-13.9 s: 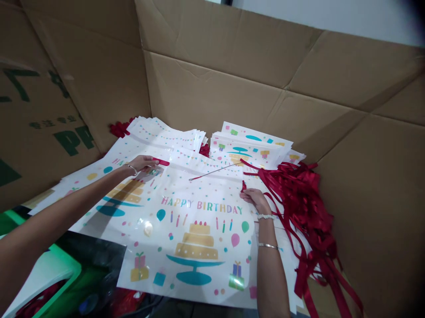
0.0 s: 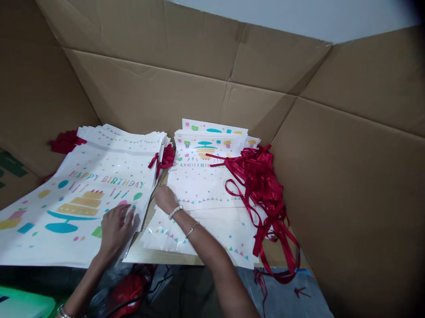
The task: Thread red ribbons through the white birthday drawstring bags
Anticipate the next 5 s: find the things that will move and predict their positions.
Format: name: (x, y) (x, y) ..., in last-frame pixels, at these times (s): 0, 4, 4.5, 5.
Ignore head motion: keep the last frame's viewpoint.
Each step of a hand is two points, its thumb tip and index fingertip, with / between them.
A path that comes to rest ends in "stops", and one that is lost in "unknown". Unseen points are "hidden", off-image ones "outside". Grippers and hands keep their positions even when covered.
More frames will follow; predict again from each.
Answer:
stack of white birthday bags: (206, 181) (219, 185) (213, 183) (206, 188)
left hand: (132, 212)/(132, 207) (204, 167)/(201, 159) unknown
right hand: (158, 194)/(157, 195) (241, 191)/(238, 187) (248, 187)/(247, 183) (246, 186)/(247, 182)

